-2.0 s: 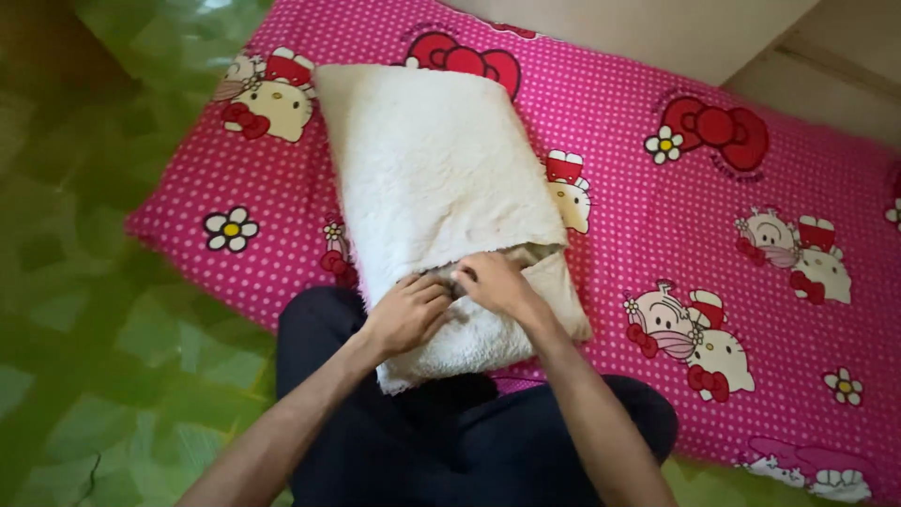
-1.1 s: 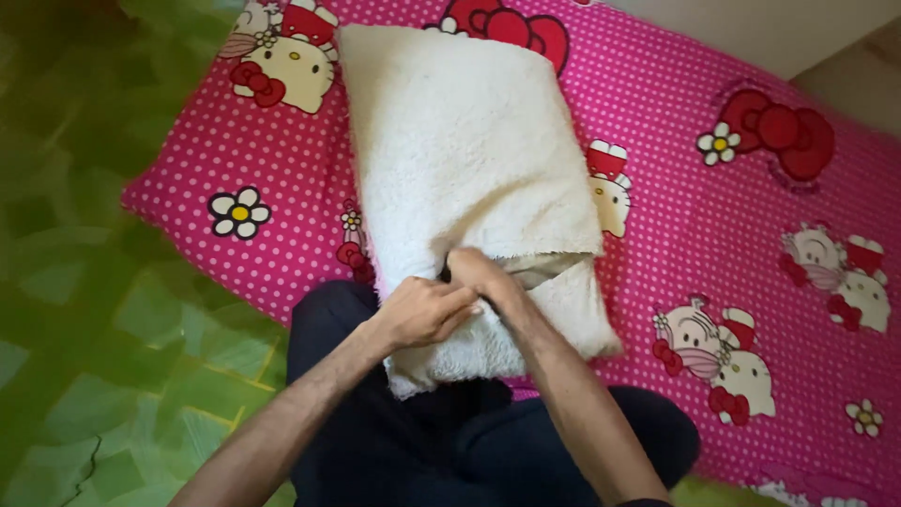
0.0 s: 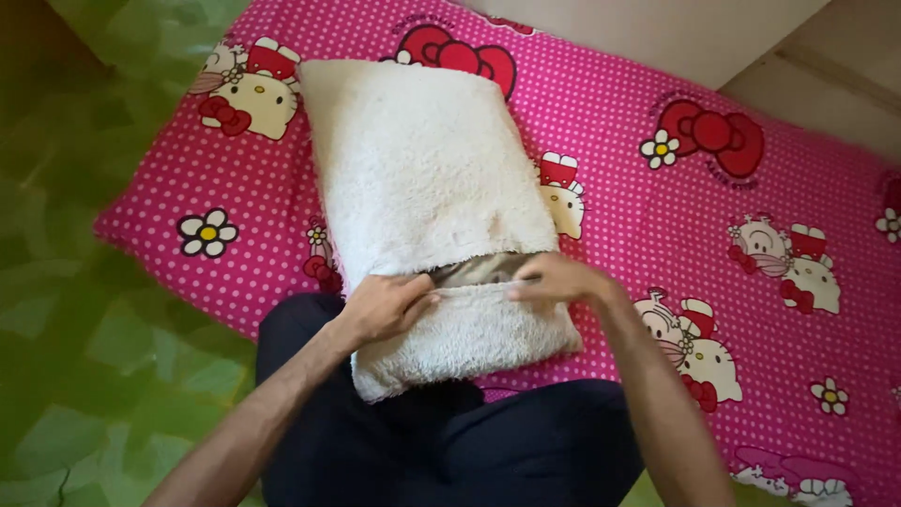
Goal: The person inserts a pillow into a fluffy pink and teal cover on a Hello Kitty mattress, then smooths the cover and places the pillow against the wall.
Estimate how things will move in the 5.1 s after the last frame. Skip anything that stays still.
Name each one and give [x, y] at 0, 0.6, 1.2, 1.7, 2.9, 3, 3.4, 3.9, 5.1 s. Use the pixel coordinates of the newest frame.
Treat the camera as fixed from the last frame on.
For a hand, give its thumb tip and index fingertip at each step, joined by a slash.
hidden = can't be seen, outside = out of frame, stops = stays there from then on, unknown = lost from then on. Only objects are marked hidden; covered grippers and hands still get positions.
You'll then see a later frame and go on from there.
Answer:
left hand: [433, 301]/[423, 296] [413, 239]/[400, 242] [467, 242]/[461, 230] [462, 236]/[459, 228] [476, 254]/[468, 258] [475, 247]/[464, 257] [477, 246]/[472, 237] [500, 252]/[487, 259] [380, 291]/[403, 278]
right hand: [511, 297]/[527, 303] [487, 230]/[489, 230] [481, 232]/[487, 235] [483, 232]/[495, 238] [488, 283]/[494, 251] [475, 277]/[487, 245] [470, 273]/[486, 240] [439, 271]/[455, 246] [368, 223]/[366, 192]

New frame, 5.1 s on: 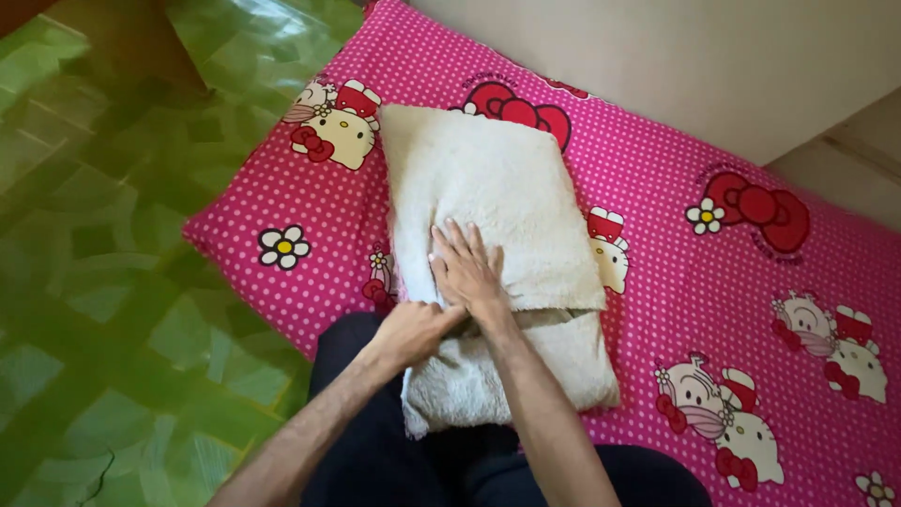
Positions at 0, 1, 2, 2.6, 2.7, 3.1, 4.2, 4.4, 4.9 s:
pillow in fluffy pink, teal and white cover: [496, 261] [492, 265] [486, 264] [479, 260] [484, 265] [482, 263] [474, 265] [470, 261] [479, 259]
left hand: [436, 324]/[459, 314] [415, 331]/[431, 314] [574, 302]/[577, 283] [585, 290]/[578, 282] [571, 301]/[570, 294] [574, 317]/[578, 307] [548, 334]/[557, 323] [555, 323]/[562, 309] [573, 322]/[574, 309]
right hand: [433, 258]/[433, 229] [423, 263]/[426, 240] [572, 316]/[574, 292] [595, 320]/[595, 310] [598, 322]/[596, 310] [599, 317]/[599, 304] [589, 310]/[583, 301] [589, 308]/[585, 299] [587, 304]/[591, 294]

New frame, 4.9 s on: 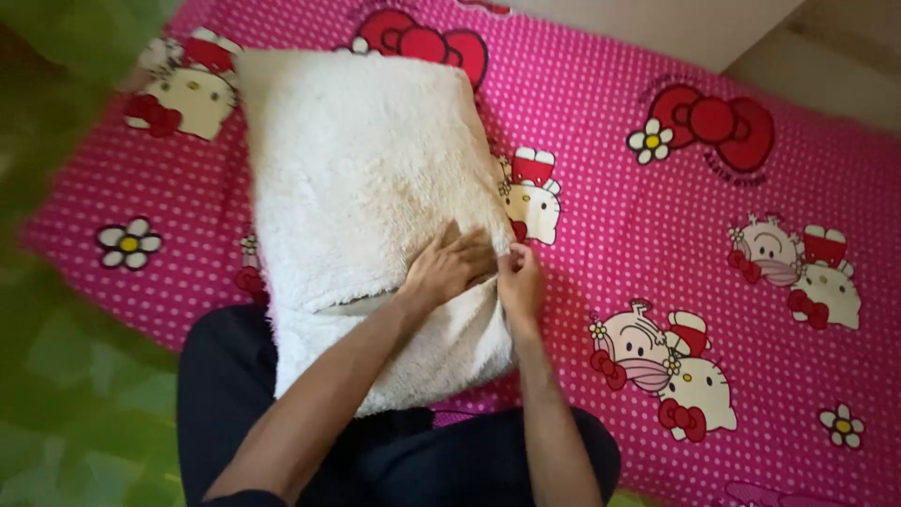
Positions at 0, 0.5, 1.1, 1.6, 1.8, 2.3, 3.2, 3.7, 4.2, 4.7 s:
pillow in fluffy pink, teal and white cover: [377, 223] [358, 240] [365, 237] [360, 239] [369, 235] [390, 219] [509, 188] [513, 183] [444, 224] [458, 221]
left hand: [489, 280]/[492, 264] [363, 361]/[358, 333] [359, 293]/[347, 290] [303, 265]/[259, 240] [301, 245]/[285, 245] [364, 208]/[363, 196] [515, 74]/[496, 32] [490, 81]/[488, 33] [437, 80]/[399, 61] [410, 171]/[413, 134]
right hand: [504, 257]/[512, 245] [422, 329]/[437, 311] [431, 285]/[449, 285] [345, 298]/[354, 267] [331, 287]/[339, 253] [352, 285]/[365, 191] [552, 106]/[556, 52] [510, 108]/[559, 80] [494, 149]/[511, 122] [495, 188]/[513, 179]

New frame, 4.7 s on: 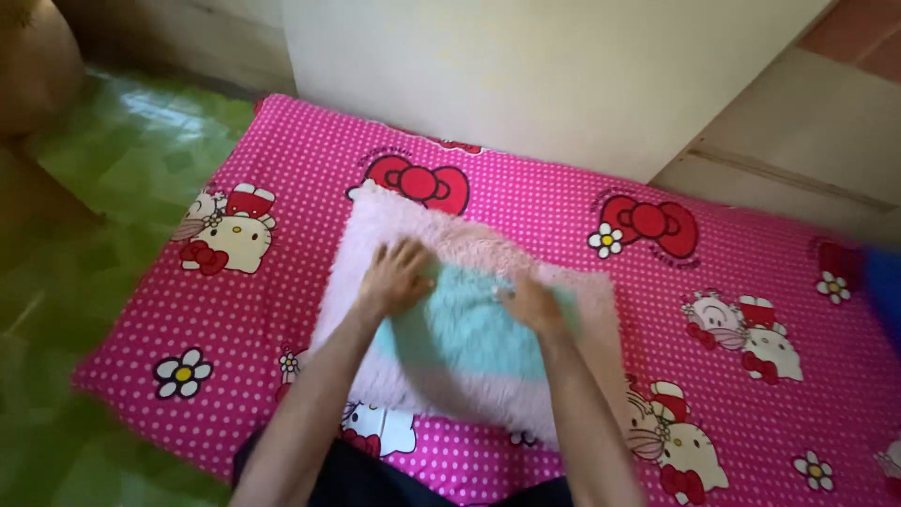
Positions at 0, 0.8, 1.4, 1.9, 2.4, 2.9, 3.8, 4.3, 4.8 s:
pillow in fluffy pink, teal and white cover: [472, 321] [483, 318] [475, 339] [477, 328] [482, 324] [466, 328] [456, 307] [465, 313] [456, 323]
left hand: [431, 285]/[431, 255] [412, 250]/[408, 229] [415, 292]/[410, 291] [413, 278]/[412, 265] [423, 261]/[423, 242] [401, 288]/[398, 270] [357, 288]/[338, 314] [353, 318]/[349, 320] [346, 348]/[346, 332]
right hand: [499, 292]/[511, 282] [424, 253]/[423, 239] [417, 290]/[430, 295] [421, 281]/[424, 275] [425, 263]/[427, 255] [419, 288]/[419, 275] [367, 291]/[379, 283] [365, 288]/[375, 288] [351, 352]/[365, 315]

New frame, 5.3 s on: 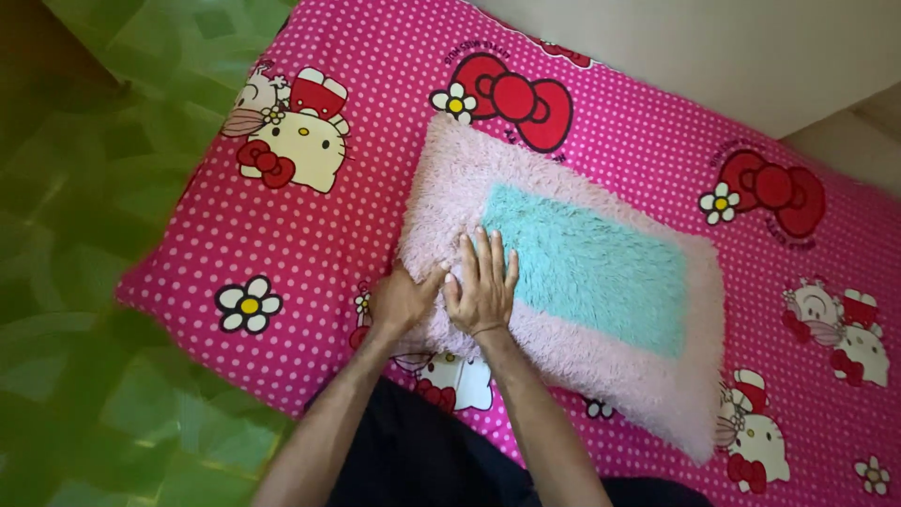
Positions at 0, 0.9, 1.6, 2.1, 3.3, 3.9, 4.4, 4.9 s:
pillow in fluffy pink, teal and white cover: [570, 279] [572, 292] [578, 258] [564, 290] [569, 264] [564, 282] [570, 252] [571, 276]
left hand: [445, 266]/[409, 277] [440, 291]/[409, 228] [560, 252]/[554, 211] [537, 316]/[525, 291] [536, 263]/[531, 237] [532, 292]/[529, 271] [542, 248]/[539, 216] [533, 295]/[537, 258]
right hand: [449, 277]/[464, 237] [530, 309]/[529, 276] [566, 240]/[582, 209] [537, 312]/[553, 285] [550, 261]/[566, 235] [544, 292]/[555, 268] [555, 244]/[569, 217] [552, 297]/[570, 264]

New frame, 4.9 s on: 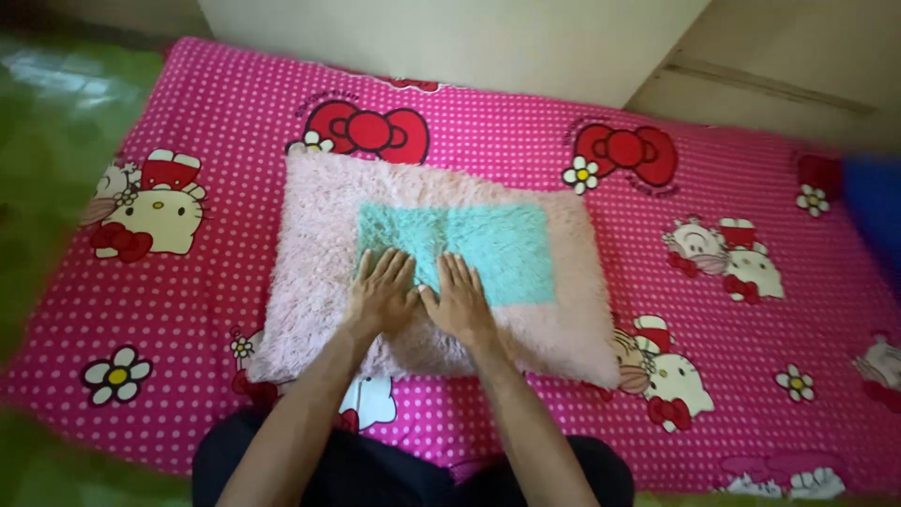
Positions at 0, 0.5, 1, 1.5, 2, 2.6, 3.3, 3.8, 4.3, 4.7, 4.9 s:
pillow in fluffy pink, teal and white cover: [443, 268] [440, 262] [441, 239] [444, 266] [442, 275] [442, 248] [447, 271] [438, 275] [437, 272] [435, 296] [435, 296]
left hand: [416, 294]/[413, 260] [514, 292]/[512, 263] [510, 240]/[506, 228] [510, 299]/[509, 274] [507, 317]/[501, 297] [507, 263]/[502, 244] [506, 336]/[506, 297] [418, 322]/[406, 281] [426, 322]/[410, 279] [412, 342]/[411, 307] [417, 329]/[413, 293]
right hand: [424, 290]/[439, 257] [521, 291]/[538, 264] [520, 237]/[525, 228] [523, 293]/[531, 267] [517, 313]/[522, 291] [512, 260]/[522, 240] [519, 313]/[535, 283] [426, 320]/[439, 281] [432, 313]/[442, 281] [475, 354]/[472, 309] [506, 367]/[498, 308]

